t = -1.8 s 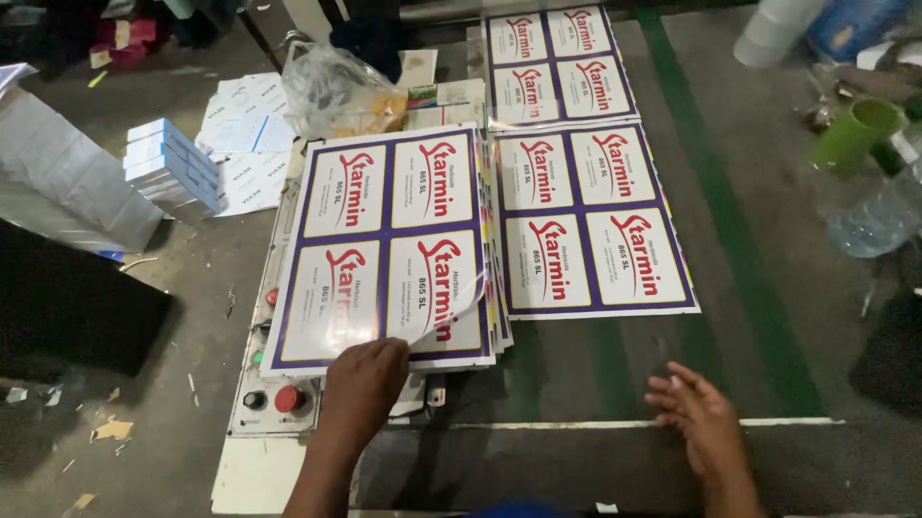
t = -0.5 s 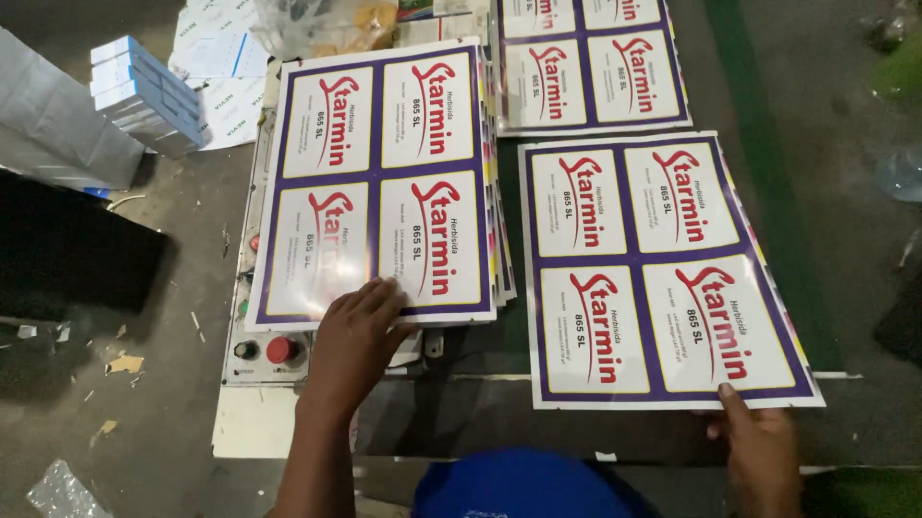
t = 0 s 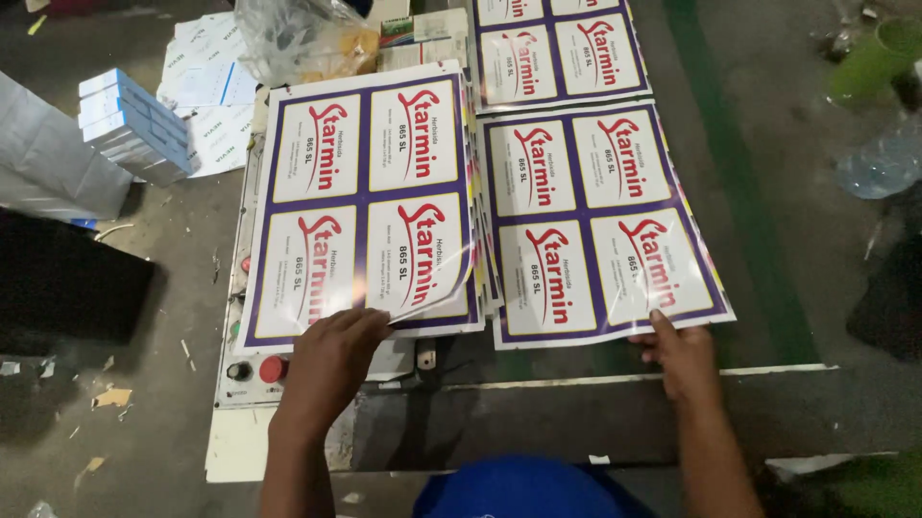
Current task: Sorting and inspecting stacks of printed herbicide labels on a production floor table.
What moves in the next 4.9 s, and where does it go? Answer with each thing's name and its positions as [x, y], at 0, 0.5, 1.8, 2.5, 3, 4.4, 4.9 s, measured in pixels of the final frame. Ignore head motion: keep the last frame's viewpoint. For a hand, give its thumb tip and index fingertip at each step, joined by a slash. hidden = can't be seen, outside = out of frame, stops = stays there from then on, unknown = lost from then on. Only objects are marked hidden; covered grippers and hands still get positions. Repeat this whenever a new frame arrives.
Starmin label sheet: [591, 216] outside outside outside outside hidden hidden
Starmin label sheet: [363, 203] [375, 204] [612, 268] outside stops
Starmin label sheet: hidden [258, 276] [362, 194] [338, 199] [404, 241] [590, 261] [549, 132]
Starmin label sheet: hidden hidden hidden [429, 255] [429, 255] [378, 212] [364, 218]
left hand: [380, 334]/[380, 325] [442, 337]/[440, 325] [385, 312]/[379, 306] [349, 308]/[343, 297] [528, 377]/[525, 345] [393, 318]/[387, 310] [394, 330]/[389, 319]
right hand: [657, 316]/[656, 309] [605, 345]/[598, 326] [708, 389]/[702, 382] [685, 328]/[682, 318] [550, 348]/[542, 342] [687, 375]/[682, 368] [666, 341]/[661, 328]

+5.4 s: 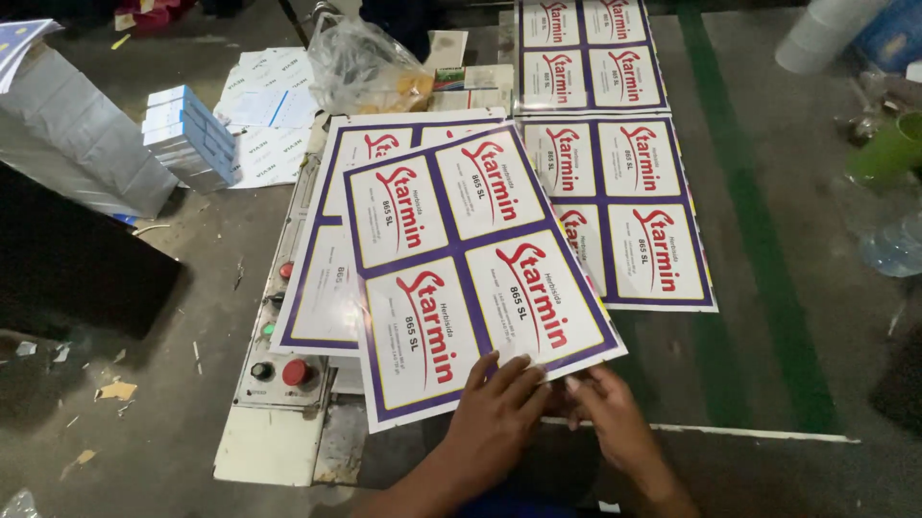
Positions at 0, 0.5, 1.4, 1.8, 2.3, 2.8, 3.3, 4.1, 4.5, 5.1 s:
Starmin label sheet: [461, 256] [513, 277] [629, 306] [630, 260] [595, 77] stops
Starmin label sheet: [324, 230] [324, 230] [436, 227] [427, 231] [467, 282] [591, 308] [650, 325] [602, 149] stops
Starmin label sheet: hidden hidden hidden [454, 304] [454, 304] [454, 304] [420, 230] [427, 242] [479, 279] [601, 314]
left hand: [536, 413]/[543, 382] [476, 379]/[477, 355] [424, 344]/[415, 338] [386, 320]/[381, 311] [544, 414]/[546, 386] [471, 382]/[455, 338] [425, 335]/[424, 322] [449, 361]/[449, 346] [556, 428]/[556, 400] [439, 369]/[425, 327]
right hand: [572, 382]/[561, 364] [630, 389]/[619, 379] [707, 443]/[701, 432] [695, 387]/[686, 379] [580, 397]/[572, 382] [706, 431]/[706, 420] [739, 475]/[735, 466] [703, 433]/[703, 420] [586, 407]/[573, 406] [724, 448]/[720, 433]

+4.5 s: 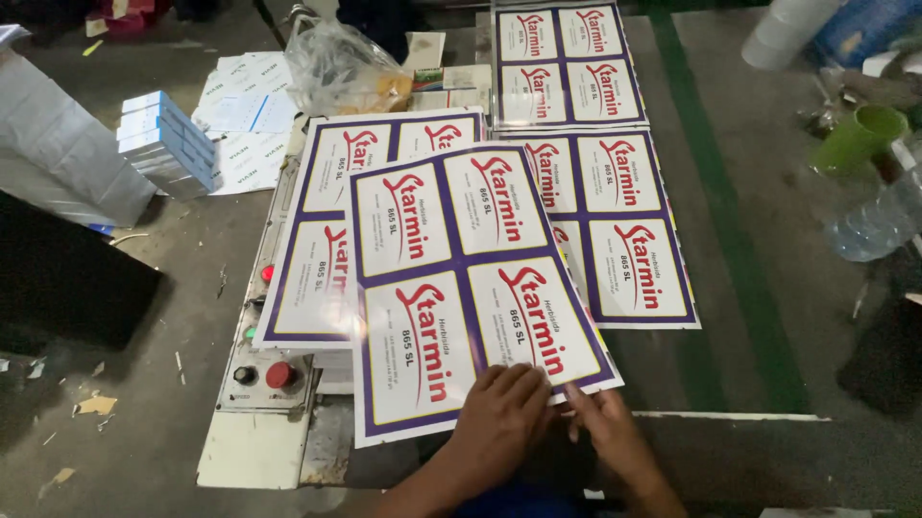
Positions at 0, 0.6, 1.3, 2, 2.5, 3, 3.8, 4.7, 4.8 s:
Starmin label sheet: [464, 270] [583, 301] [620, 314] [580, 93] stops
Starmin label sheet: [324, 223] [324, 223] [399, 223] [385, 217] [470, 272] [442, 264] [616, 288] [535, 54] [535, 54]
Starmin label sheet: hidden hidden hidden [310, 244] [310, 244] [310, 244] [382, 221] [409, 248] [437, 260]
left hand: [545, 414]/[544, 386] [428, 362]/[412, 321] [368, 307]/[360, 304] [370, 330]/[370, 321] [538, 426]/[539, 394] [503, 393]/[491, 357] [414, 356]/[416, 333] [451, 368]/[454, 348] [492, 381]/[495, 361]
right hand: [574, 393]/[562, 393] [708, 426]/[703, 412] [718, 460]/[710, 451] [680, 407]/[681, 393] [555, 409]/[545, 402] [551, 395]/[534, 399] [712, 429]/[706, 416] [621, 401]/[611, 389] [585, 403]/[574, 384]

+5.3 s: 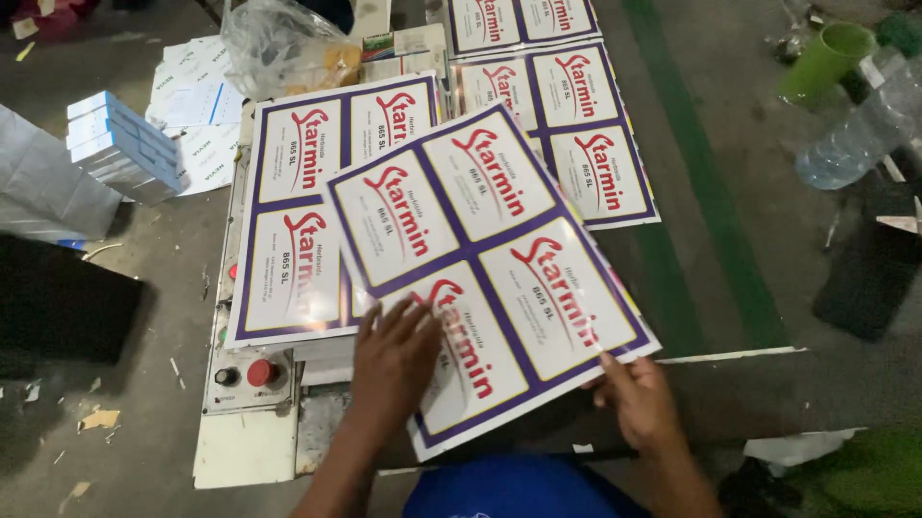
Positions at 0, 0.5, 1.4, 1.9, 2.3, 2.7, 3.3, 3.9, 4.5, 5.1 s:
Starmin label sheet: [475, 259] [591, 270] [490, 97] stops
Starmin label sheet: [310, 201] [347, 194] [330, 212] [399, 243] [503, 257] [581, 283] [557, 257] [506, 178] stops
Starmin label sheet: hidden hidden [194, 222] [194, 222] [194, 222] [302, 209] [342, 201] [329, 208] [444, 243] [580, 264]
left hand: [441, 344]/[439, 320] [383, 313]/[382, 300] [387, 327]/[380, 314] [524, 380]/[514, 348] [405, 339]/[382, 298] [371, 321]/[369, 316] [388, 322]/[382, 315] [413, 332]/[409, 320] [289, 339]/[279, 333] [232, 366]/[216, 378]
right hand: [601, 362]/[592, 359] [711, 388]/[707, 378] [686, 342]/[708, 328] [550, 343]/[541, 344] [653, 357]/[647, 345] [711, 388]/[710, 368] [681, 381]/[674, 373] [635, 364]/[630, 350] [584, 345]/[579, 337] [692, 392]/[689, 379]

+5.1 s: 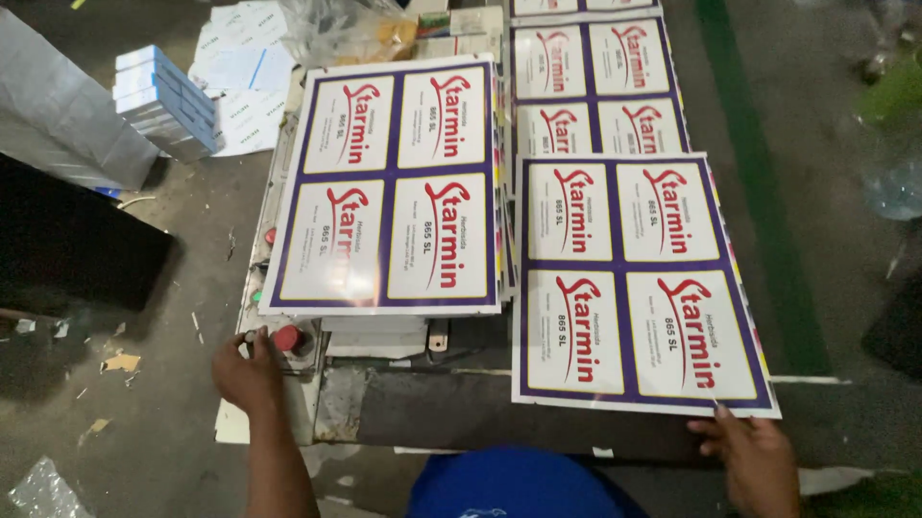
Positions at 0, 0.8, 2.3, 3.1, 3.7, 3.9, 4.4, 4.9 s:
Starmin label sheet: [625, 269] [619, 251] [586, 5] [586, 5] [586, 5] [586, 5] [586, 5] hidden
Starmin label sheet: [390, 177] [390, 177] [388, 166] [613, 218] [604, 138] [603, 88] stops
Starmin label sheet: hidden hidden [475, 283] [475, 283] [396, 179] [385, 175] [466, 181] [609, 218]
left hand: [260, 331]/[244, 341] [344, 308]/[321, 284] [437, 268]/[437, 255] [440, 324]/[432, 288] [409, 300]/[406, 292] [371, 278]/[367, 269] [528, 328]/[530, 304] [447, 326]/[438, 282]
right hand: [720, 413]/[718, 398] [710, 382]/[705, 375] [549, 322]/[537, 303] [697, 340]/[696, 335] [658, 244]/[654, 240] [658, 243]/[651, 241] [554, 322]/[544, 314] [695, 344]/[692, 341]

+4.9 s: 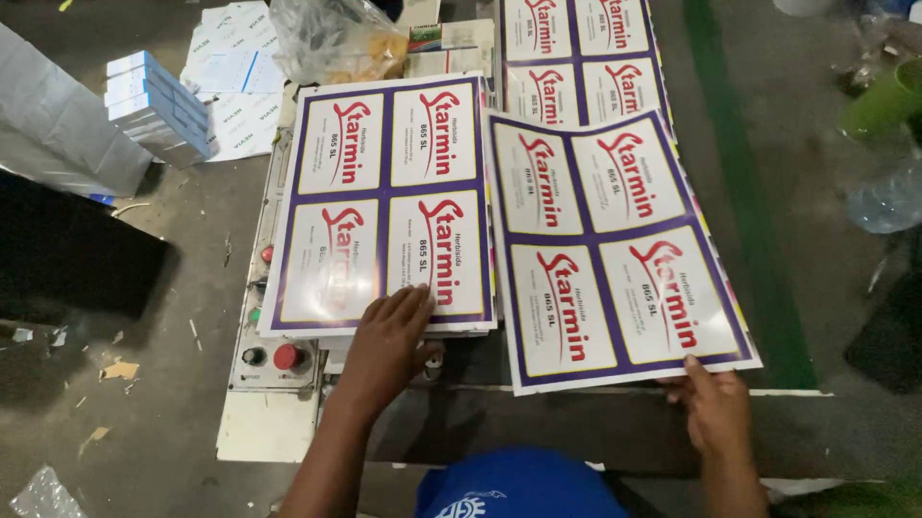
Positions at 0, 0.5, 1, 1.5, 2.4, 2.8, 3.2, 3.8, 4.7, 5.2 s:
Starmin label sheet: [599, 242] [602, 215] [606, 133] [606, 133] [606, 133] [606, 133] [606, 133] [606, 133] hidden hidden
Starmin label sheet: [385, 196] [385, 199] [371, 195] [468, 229] [605, 242] [605, 189] [576, 15] stops
Starmin label sheet: hidden hidden [438, 244] [438, 244] [381, 193] [386, 199] [426, 216] [580, 230] [603, 211] [594, 159]
Starmin label sheet: hidden hidden hidden hidden hidden [453, 271] [453, 271] [453, 271] [385, 204] [398, 190]
left hand: [440, 344]/[432, 300] [415, 317]/[411, 311] [370, 289]/[366, 278] [539, 362]/[537, 334] [414, 311]/[415, 304] [389, 296]/[387, 284] [510, 336]/[513, 316] [461, 335]/[450, 296] [404, 304]/[400, 298] [468, 310]/[471, 291]
right hand: [686, 356]/[684, 352] [665, 317]/[661, 316] [649, 307]/[645, 296] [562, 337]/[551, 329] [681, 352]/[674, 350] [669, 292]/[661, 289] [594, 334]/[586, 319] [688, 344]/[684, 339] [675, 303]/[671, 299] [622, 332]/[616, 318]

